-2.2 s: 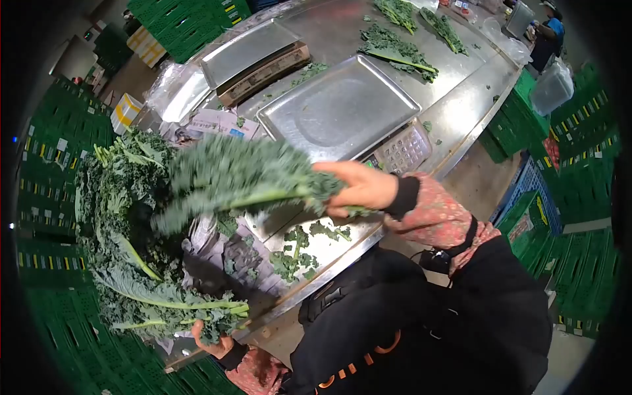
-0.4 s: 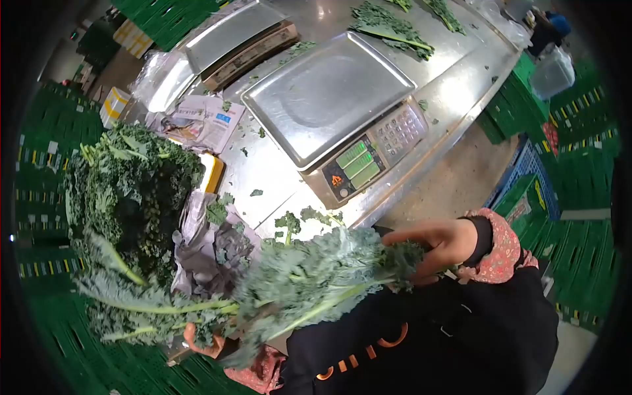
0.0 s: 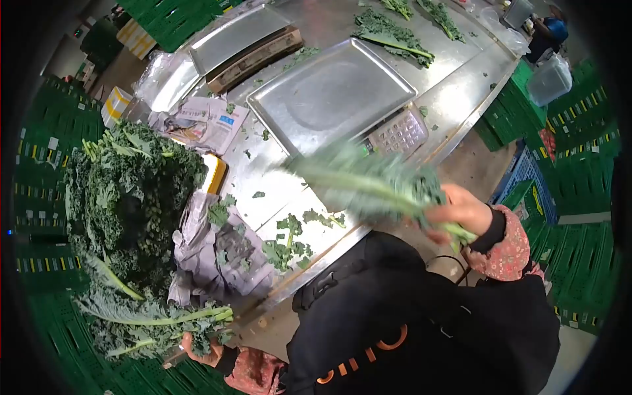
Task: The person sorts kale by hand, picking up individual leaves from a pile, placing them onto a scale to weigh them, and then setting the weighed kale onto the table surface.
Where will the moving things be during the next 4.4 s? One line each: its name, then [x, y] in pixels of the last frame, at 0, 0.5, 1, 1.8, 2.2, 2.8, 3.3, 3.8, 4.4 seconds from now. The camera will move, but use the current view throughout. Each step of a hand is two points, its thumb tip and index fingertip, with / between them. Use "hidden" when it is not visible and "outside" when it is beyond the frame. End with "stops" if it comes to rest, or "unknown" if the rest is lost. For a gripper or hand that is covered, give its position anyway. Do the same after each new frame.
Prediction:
bunch of kale leaves: [370, 186] [379, 82] [284, 209] [325, 71] [341, 74] stops
large kale leaf: [146, 312] [151, 317] [155, 317] [187, 228] [229, 188] [314, 91] [302, 110] stops
curly kale leaf: [138, 344] [141, 348] [140, 350] [170, 271] [211, 225] [218, 230] [221, 230] [220, 241] [213, 228]
narrow kale leaf: [111, 276] [114, 283] [114, 283] [173, 187] [236, 153] [249, 185] [274, 165] [273, 162] [235, 182]
left hand: [204, 336]/[184, 333] [194, 337]/[185, 321] [196, 335]/[186, 325] [237, 275]/[225, 257] [272, 249]/[261, 227] [277, 245]/[265, 222] [291, 255]/[279, 221] [288, 248]/[278, 228] [259, 238]/[264, 235]
right hand: [433, 210]/[416, 205] [419, 169]/[401, 157] [364, 227]/[343, 208] [342, 119]/[344, 84] [296, 230]/[299, 217] [351, 132]/[355, 119] [306, 238]/[304, 227] [293, 220]/[292, 207] [286, 243]/[276, 235]

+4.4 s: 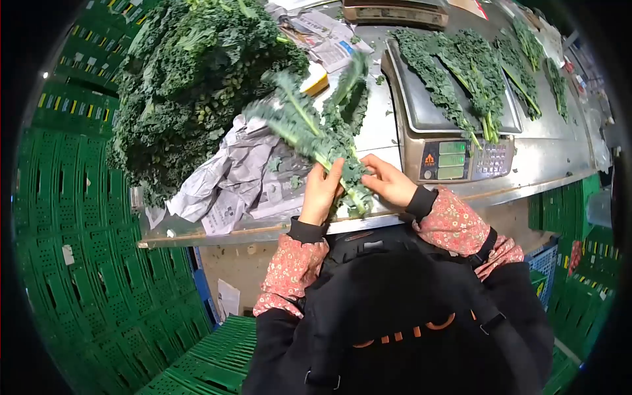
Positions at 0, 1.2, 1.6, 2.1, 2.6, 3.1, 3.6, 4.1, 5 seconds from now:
large kale leaf: [433, 79] [433, 79] [433, 79] [433, 79] [428, 48] [433, 67] [402, 65] [319, 132] [285, 119]
curly kale leaf: [301, 126] [294, 94] [294, 107] [296, 115] [303, 121] stops
narrow kale leaf: [348, 99] [348, 105] [343, 110] [435, 28] [478, 73] hidden hidden hidden hidden
left hand: [340, 164]/[343, 164] [297, 119]/[296, 102] [317, 153]/[314, 129] [326, 158]/[327, 142] [444, 77]/[414, 43] [432, 74]/[408, 54] [422, 67]/[383, 26] [312, 148]/[288, 109] [296, 174]/[287, 168]
right hand: [362, 183]/[356, 170] [344, 169]/[343, 142] [335, 159]/[331, 149] [439, 80]/[431, 60] [483, 111]/[484, 88] [529, 155]/[538, 136] [523, 184]/[524, 168] [530, 156]/[537, 140] [526, 109]/[522, 91]

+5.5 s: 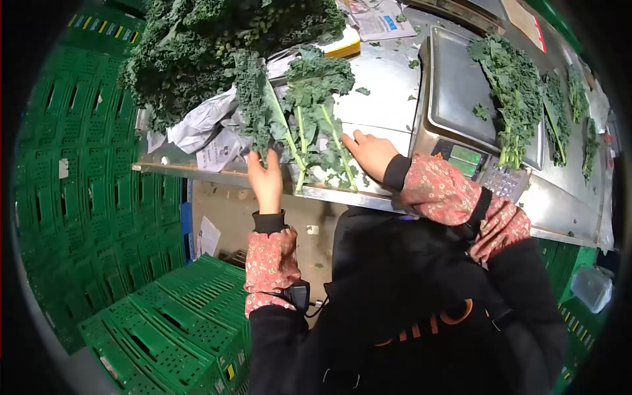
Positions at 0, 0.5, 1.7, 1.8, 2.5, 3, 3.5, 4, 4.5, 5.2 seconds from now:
bunch of kale leaves: [512, 94] [512, 94] [517, 99] [516, 94] [541, 55] [539, 6] [521, 15] stops
large kale leaf: [257, 104] [267, 98] [267, 98] [267, 98] [267, 98] [267, 98] [267, 98] [279, 99] [270, 82] [257, 111]
ragged kale leaf: [336, 148] [523, 125] hidden hidden hidden hidden hidden hidden hidden hidden
left hand: [269, 152]/[266, 153] [273, 143]/[228, 140] [519, 95]/[507, 95] [522, 99]/[516, 102] [565, 99]/[549, 69] [333, 48]/[297, 26] [293, 142]/[253, 138] [300, 123]/[299, 126] [277, 124]/[291, 122] [296, 136]/[302, 111]
right hand: [366, 159]/[356, 144] [547, 91]/[549, 75] [532, 116]/[526, 110] [520, 108]/[519, 97] [541, 99]/[548, 80] unknown

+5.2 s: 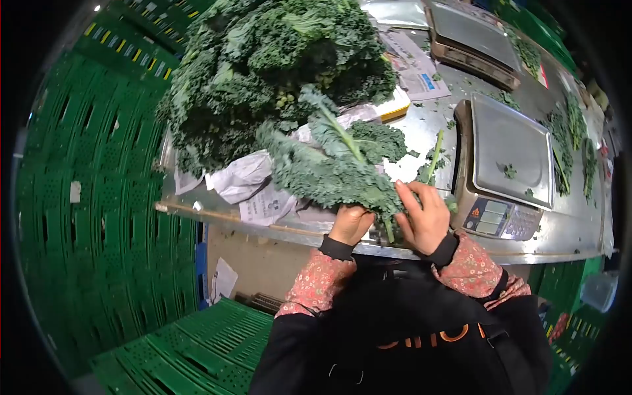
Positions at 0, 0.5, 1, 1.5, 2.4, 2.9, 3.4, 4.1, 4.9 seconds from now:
large kale leaf: [326, 173] [378, 157] [526, 93] [510, 128] [511, 135] stops
long curly kale leaf: hidden hidden hidden hidden outside [436, 50] [441, 145] [492, 125] [525, 148]
left hand: [371, 202]/[373, 177] [425, 222]/[427, 208] [488, 160]/[475, 111] [176, 51]/[173, 42] [181, 29]/[179, 24] [430, 140]/[427, 126] [440, 201]/[437, 184] [433, 205]/[427, 188] [420, 194]/[416, 188]
right hand: [402, 214]/[398, 184] [427, 224]/[444, 181] [526, 169]/[550, 147] [522, 182]/[553, 156] [505, 159]/[521, 137] [409, 184]/[423, 130] [438, 219]/[436, 205] [505, 198]/[522, 171] [559, 199]/[570, 188]

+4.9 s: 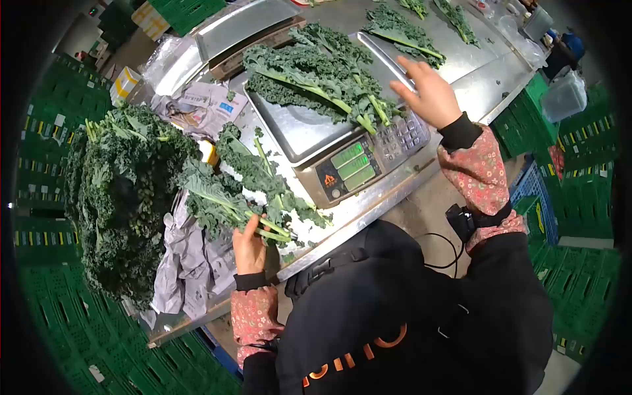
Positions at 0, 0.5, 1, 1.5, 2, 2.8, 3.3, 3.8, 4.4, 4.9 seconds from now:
curly kale leaf: [214, 203] [214, 203] [214, 203] [214, 203] [214, 203] [214, 203] [214, 203] [206, 209] [306, 80] [332, 85]
long curly kale leaf: [306, 84] [307, 84] [272, 81] [278, 102] stops
kale leaf with curved stem: [215, 200] [215, 197] [217, 198] [190, 224] [218, 208] [177, 229] [187, 251] [181, 245] [171, 221] [193, 226]
long-stemmed kale leaf: hidden hidden hidden [180, 177] [217, 176] [158, 198] [148, 235] [152, 228] [222, 183] [222, 183]
left hand: [254, 217]/[252, 214] [260, 215]/[255, 215] [241, 214]/[251, 209] [242, 221]/[238, 211] [250, 215]/[242, 218] [195, 262]/[194, 256] [193, 284]/[185, 269] [193, 279]/[188, 271] [206, 239]/[189, 226] [211, 261]/[198, 247]
right hand: [396, 83]/[402, 57] [373, 118]/[383, 87] [342, 158]/[332, 135] [340, 165]/[326, 142] [332, 128]/[348, 69] [279, 200]/[265, 182] [242, 209]/[223, 189] [227, 202]/[217, 191] [301, 62]/[289, 66] [314, 33]/outside

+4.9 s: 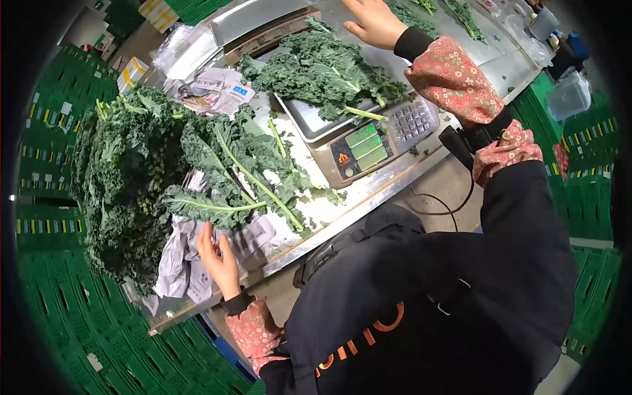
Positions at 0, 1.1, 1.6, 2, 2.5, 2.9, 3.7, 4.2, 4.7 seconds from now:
large kale leaf: hidden [369, 45] [375, 42] [367, 42] [377, 7] [250, 102] [260, 149] [247, 134] [244, 114]
long curly kale leaf: [291, 81] [286, 67] [288, 64] [288, 62] [294, 73] stops
kale leaf with curved stem: [207, 205] [207, 205] [207, 205] [207, 205] [202, 206] [198, 207] [164, 217] [186, 218] [183, 218]
left hand: [222, 236]/[209, 222] [324, 73]/[291, 69] [340, 73]/[317, 70] [342, 72]/[322, 73] [208, 165]/[191, 163] [229, 217]/[212, 221] [191, 230]/[181, 230] [209, 236]/[184, 239] [259, 186]/[243, 170]
right hand: [337, 15]/outside [400, 73]/[390, 71] [410, 59]/[404, 57] [408, 63]/[403, 56] [403, 54]/[395, 46] [273, 135]/[269, 103] [285, 214]/[259, 210] [305, 159]/[280, 136] [299, 157]/[279, 131]

